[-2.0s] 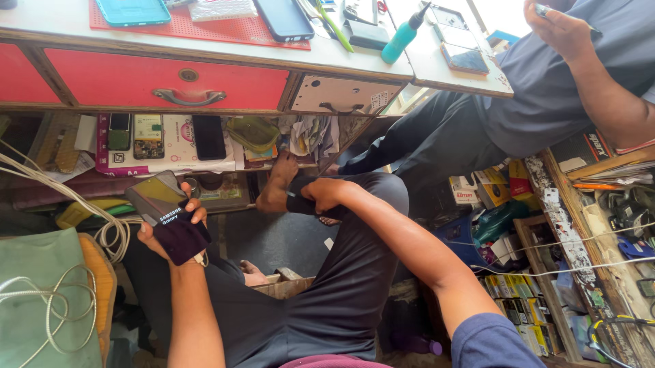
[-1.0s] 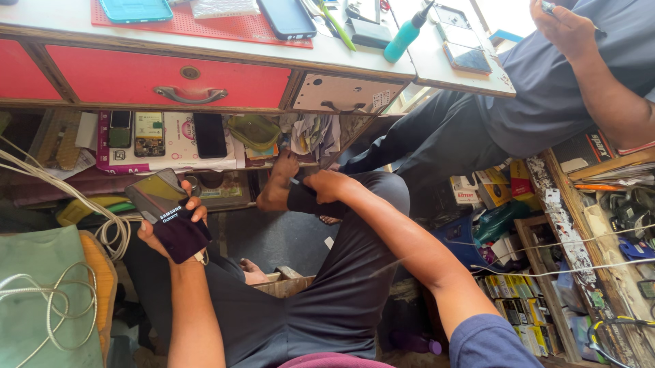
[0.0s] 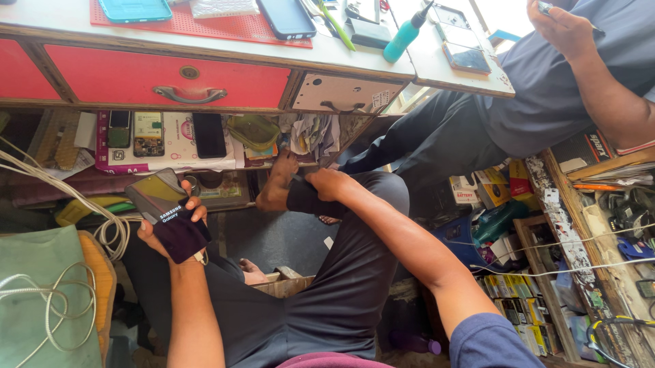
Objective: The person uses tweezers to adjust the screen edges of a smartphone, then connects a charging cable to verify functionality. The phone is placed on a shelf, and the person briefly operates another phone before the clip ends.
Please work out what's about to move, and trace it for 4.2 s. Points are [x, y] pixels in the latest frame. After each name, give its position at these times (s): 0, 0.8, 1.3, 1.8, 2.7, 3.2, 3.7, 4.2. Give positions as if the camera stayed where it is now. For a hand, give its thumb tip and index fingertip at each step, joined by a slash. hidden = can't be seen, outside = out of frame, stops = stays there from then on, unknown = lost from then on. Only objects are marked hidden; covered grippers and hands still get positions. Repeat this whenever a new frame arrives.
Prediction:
dark metal tweezers: [304, 179] [301, 182] [303, 175] [302, 179] [302, 179] [303, 164] [297, 190] [307, 165]
right hand: [322, 191]/[309, 182] [319, 196]/[305, 189] [322, 191]/[309, 181] [320, 192]/[309, 186] [319, 190]/[305, 185] [315, 172]/[310, 168] [319, 206]/[304, 195] [322, 174]/[316, 168]

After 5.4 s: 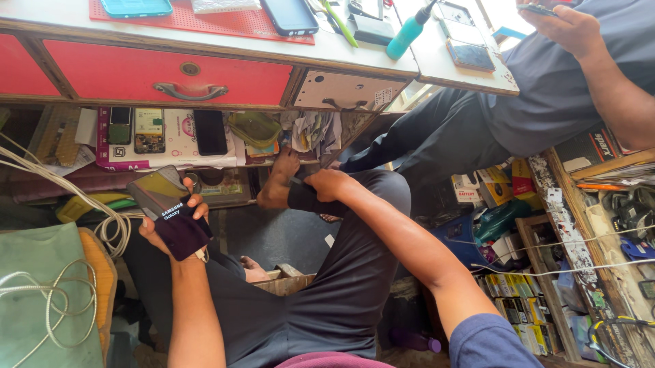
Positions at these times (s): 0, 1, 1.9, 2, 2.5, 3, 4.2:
dark metal tweezers: [302, 183] [298, 189] [298, 190] [297, 188] [296, 200] [303, 178] [306, 165]
right hand: [321, 196]/[305, 186] [317, 208]/[299, 192] [319, 202]/[301, 193] [319, 196]/[301, 188] [314, 217]/[300, 207] [320, 192]/[305, 184] [319, 174]/[312, 168]

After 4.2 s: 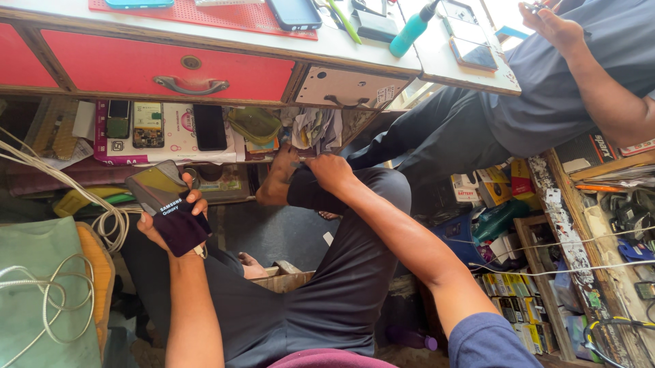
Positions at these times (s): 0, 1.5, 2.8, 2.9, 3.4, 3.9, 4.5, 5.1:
dark metal tweezers: [305, 159] [301, 173] [299, 183] [301, 180] [307, 160] [312, 160] [304, 171] [297, 186]
right hand: [318, 169]/[311, 163] [318, 185]/[305, 178] [320, 200]/[300, 186] [320, 192]/[300, 182] [323, 169]/[314, 163] [324, 174]/[319, 171] [320, 185]/[309, 180] [318, 194]/[302, 188]

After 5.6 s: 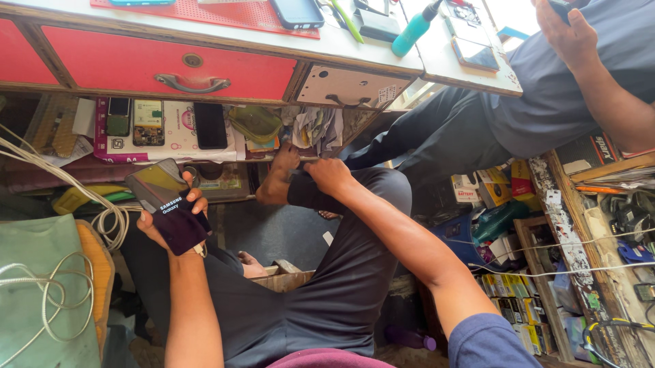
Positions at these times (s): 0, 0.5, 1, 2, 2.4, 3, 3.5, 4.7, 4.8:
black Samsung smartphone: [168, 205] [169, 206] [164, 217] [163, 228] [165, 226] [162, 223] [160, 224] [170, 216] [170, 214]
dark metal tweezers: [306, 163] [304, 164] [291, 162] [290, 197] [294, 191] [294, 190] [296, 182] [342, 122] [342, 120]
left hand: [143, 217]/[162, 180] [144, 217]/[165, 181] [138, 228]/[156, 184] [134, 238]/[157, 192] [135, 236]/[156, 192] [135, 234]/[156, 190] [135, 234]/[160, 190] [145, 225]/[163, 187] [145, 225]/[161, 188]
right hand: [318, 175]/[310, 169] [317, 177]/[307, 170] [311, 174]/[303, 166] [308, 211]/[298, 201] [311, 204]/[304, 196] [312, 205]/[301, 193] [312, 195]/[301, 185] [326, 135]/[329, 123] [323, 138]/[325, 125]

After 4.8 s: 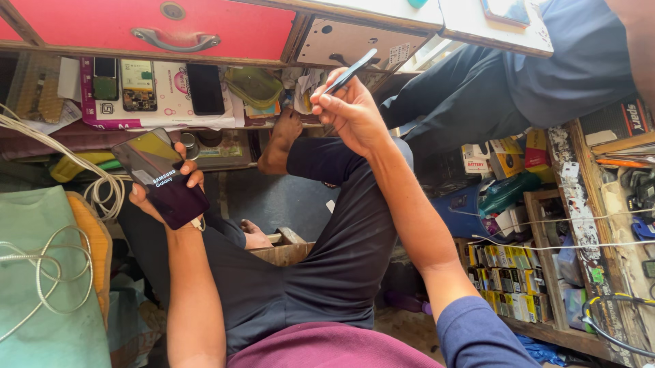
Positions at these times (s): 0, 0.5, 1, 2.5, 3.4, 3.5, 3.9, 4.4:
black Samsung smartphone: [161, 178] [173, 161] [181, 165] [179, 158] [191, 163] [192, 164] [195, 166] [199, 163]
dark metal tweezers: [348, 75] [293, 115] hidden [243, 191] [248, 193] [248, 193] [249, 191] [254, 191]
left hand: [134, 190]/[149, 149] [148, 179]/[176, 136] [156, 176]/[179, 134] [155, 168]/[178, 130] [165, 173]/[191, 135] [166, 174]/[193, 135] [169, 175]/[193, 133] [174, 170]/[200, 133]
right hand: [325, 96]/[329, 81] [299, 129]/[301, 121] [274, 154]/[276, 157] [259, 188]/[269, 187] [258, 196]/[269, 194] [258, 196]/[269, 194] [262, 191]/[260, 192] [248, 191]/[255, 190]

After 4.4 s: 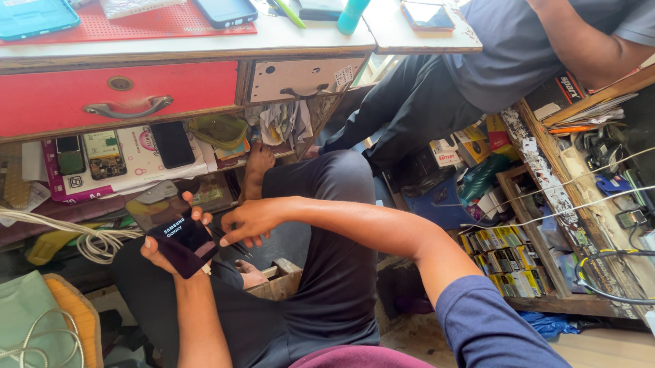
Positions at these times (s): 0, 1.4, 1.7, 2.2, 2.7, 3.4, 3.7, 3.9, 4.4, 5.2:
black Samsung smartphone: [172, 229] [175, 222] [174, 223] [162, 227] [141, 254] stops
dark metal tweezers: [231, 240] [230, 234] [232, 230] [226, 226] [219, 232] [207, 243] [206, 278] [205, 282] [206, 287] [198, 228]
left hand: [148, 242]/[166, 201] [149, 235]/[175, 197] [148, 238]/[171, 193] [139, 245]/[160, 200] [115, 271]/[130, 227] [108, 272]/[129, 224] [112, 272]/[131, 224] [115, 273]/[134, 225] [114, 273]/[135, 226] [112, 274]/[127, 225]
right hand: [225, 243]/[233, 239] [230, 246]/[247, 241] [232, 245]/[247, 242] [227, 241]/[246, 236] [242, 203]/[248, 197] [217, 257]/[191, 254] [214, 290]/[195, 287] [212, 296]/[198, 291] [216, 298]/[199, 295] [194, 240]/[188, 234]

